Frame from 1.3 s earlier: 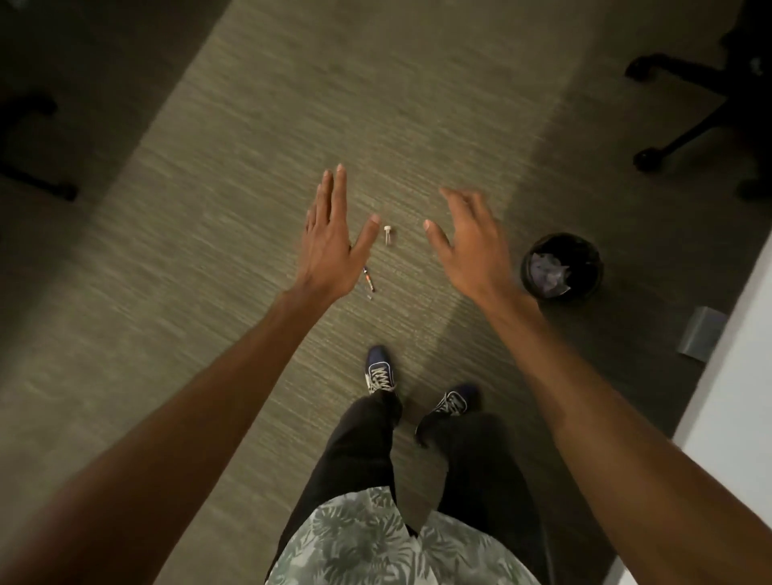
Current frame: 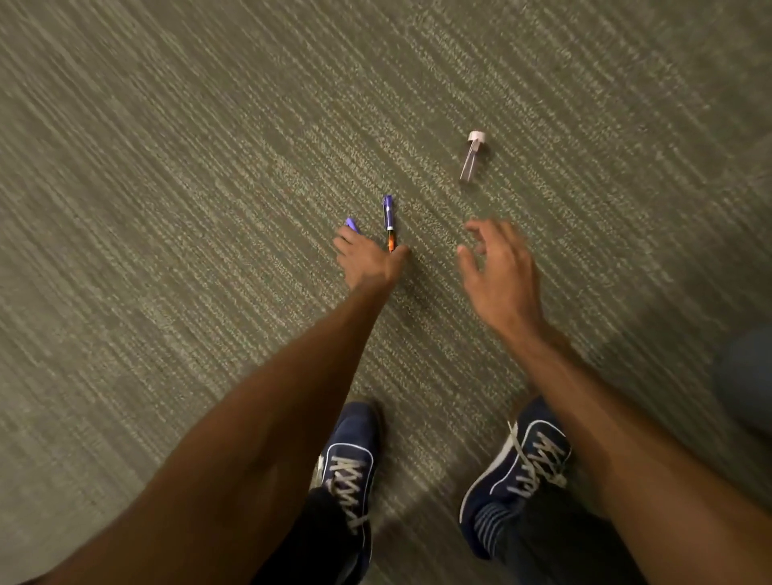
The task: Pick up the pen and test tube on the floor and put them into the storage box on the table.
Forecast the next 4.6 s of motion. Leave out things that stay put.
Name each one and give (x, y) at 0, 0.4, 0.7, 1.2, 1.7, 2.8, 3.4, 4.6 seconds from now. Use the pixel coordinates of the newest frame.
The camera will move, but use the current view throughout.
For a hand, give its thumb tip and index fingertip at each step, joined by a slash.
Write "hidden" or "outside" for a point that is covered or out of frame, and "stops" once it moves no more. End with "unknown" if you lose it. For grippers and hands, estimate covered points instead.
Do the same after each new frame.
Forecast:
pair of purple-capped pens: (386, 239) (368, 219) (390, 191) (371, 173) outside hidden hidden hidden
clear test tube with white cap: (472, 157) (472, 157) (472, 157) (472, 157) (491, 93) hidden hidden hidden
left hand: (404, 247)/(345, 232) (374, 252)/(363, 224) (392, 212)/(393, 200) (382, 181)/(394, 190) (401, 119)/(413, 126) unknown
right hand: (464, 245)/(469, 222) (456, 243)/(459, 227) (467, 202)/(477, 185) (455, 161)/(481, 132) (471, 108)/(504, 63) unknown

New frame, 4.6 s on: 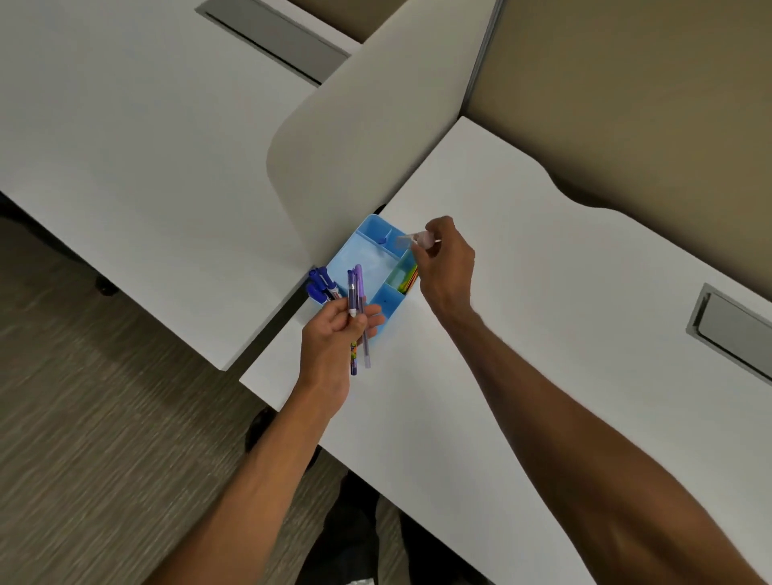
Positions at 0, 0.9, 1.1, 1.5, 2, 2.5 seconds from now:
pair of purple-capped pens: (358, 318) (352, 316) (353, 310) (379, 291) (393, 288) (413, 201)
clear test tube with white cap: (417, 239) (393, 243) stops
left hand: (362, 314)/(362, 298) (356, 308)/(358, 296) (357, 305)/(359, 293) (377, 300)/(386, 289) (389, 294)/(394, 285) (363, 277)/(338, 244)
right hand: (423, 244)/(428, 240) (398, 239)/(402, 243) (403, 239)/(407, 240) (386, 274)/(379, 255) (402, 267)/(402, 260) (434, 188)/(438, 181)

